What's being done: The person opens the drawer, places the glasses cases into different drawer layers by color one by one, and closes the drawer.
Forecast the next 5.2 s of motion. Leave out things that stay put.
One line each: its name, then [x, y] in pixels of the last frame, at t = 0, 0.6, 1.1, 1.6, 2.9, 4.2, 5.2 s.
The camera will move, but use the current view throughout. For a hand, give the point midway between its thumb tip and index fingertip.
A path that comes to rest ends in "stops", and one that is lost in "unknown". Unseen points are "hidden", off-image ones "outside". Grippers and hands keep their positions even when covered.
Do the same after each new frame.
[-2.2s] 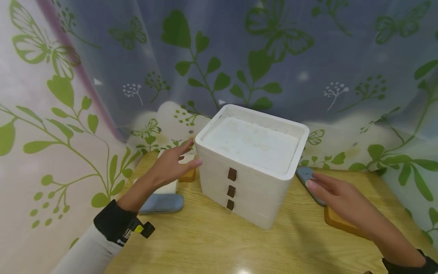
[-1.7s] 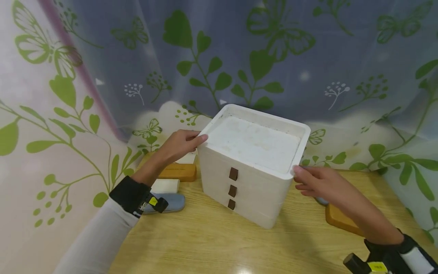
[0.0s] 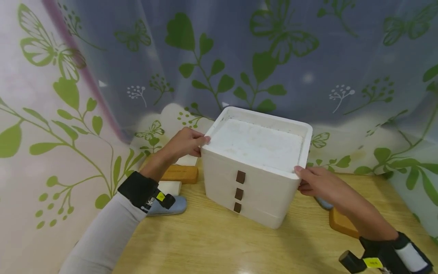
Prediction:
white plastic drawer cabinet: [254, 163] [258, 161] [261, 158] [263, 157] stops
white drawer with brown pull tab: [243, 174] [252, 174] [258, 172] [261, 172] stops
left hand: [211, 139] [214, 141] [218, 142] [220, 145] [220, 144] [221, 138] [221, 138]
right hand: [293, 169] [299, 162] [301, 156] [303, 154] [304, 150] [269, 177] [258, 175]

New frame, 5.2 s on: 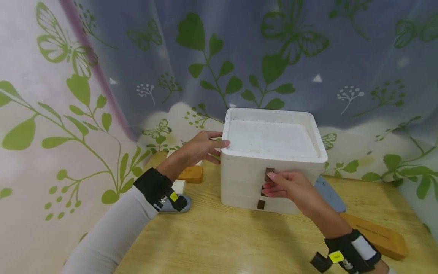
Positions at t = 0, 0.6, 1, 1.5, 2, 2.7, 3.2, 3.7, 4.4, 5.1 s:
white drawer with brown pull tab: [270, 171] [270, 172] [270, 172] [271, 175] [272, 178] [272, 183] [273, 187] [273, 191] [273, 194] [274, 198]
right hand: [264, 177] [264, 179] [264, 179] [265, 185] [266, 190] [267, 200] [268, 208] [269, 216] [270, 222] [272, 232]

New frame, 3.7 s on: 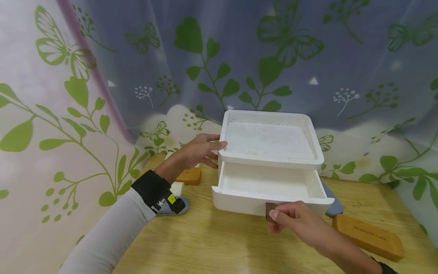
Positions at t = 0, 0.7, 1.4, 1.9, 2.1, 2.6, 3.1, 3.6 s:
white drawer with brown pull tab: [270, 193] [270, 195] [271, 200] stops
right hand: [267, 217] [267, 223] [269, 233] [269, 234] [269, 234] [285, 240] [314, 222] [335, 193]

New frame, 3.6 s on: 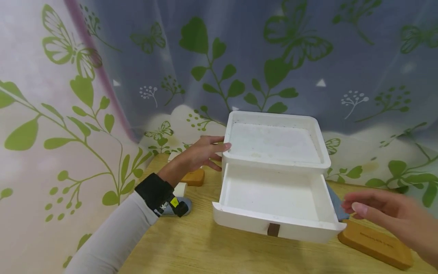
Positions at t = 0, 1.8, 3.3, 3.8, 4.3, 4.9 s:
blue glasses case: [337, 203] [336, 203] hidden hidden hidden [357, 185]
right hand: [342, 198] [323, 188] unknown

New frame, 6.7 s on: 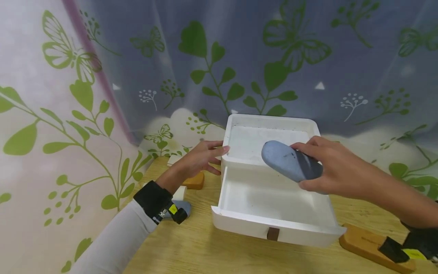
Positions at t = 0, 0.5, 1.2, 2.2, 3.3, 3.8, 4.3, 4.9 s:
blue glasses case: [294, 164] [277, 180] [272, 193] stops
right hand: [289, 165] [273, 177] [267, 190] [269, 193] [269, 189] [283, 173] [305, 149] [315, 150]

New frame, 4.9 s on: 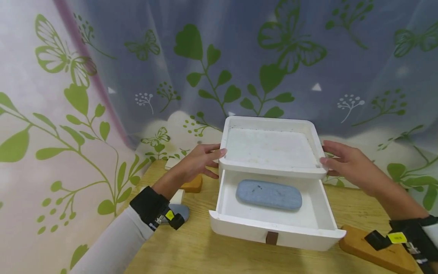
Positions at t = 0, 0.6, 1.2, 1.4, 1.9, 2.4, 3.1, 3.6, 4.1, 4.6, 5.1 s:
blue glasses case: [171, 212] [171, 212] [171, 212] [171, 212] [171, 212] [168, 214] [168, 214] [169, 213] [173, 202] [176, 186] [182, 177]
left hand: [226, 148] [226, 148] [216, 160] [208, 175] [187, 201] [174, 210] [173, 211] [174, 209] [177, 196] [179, 180] [183, 172]

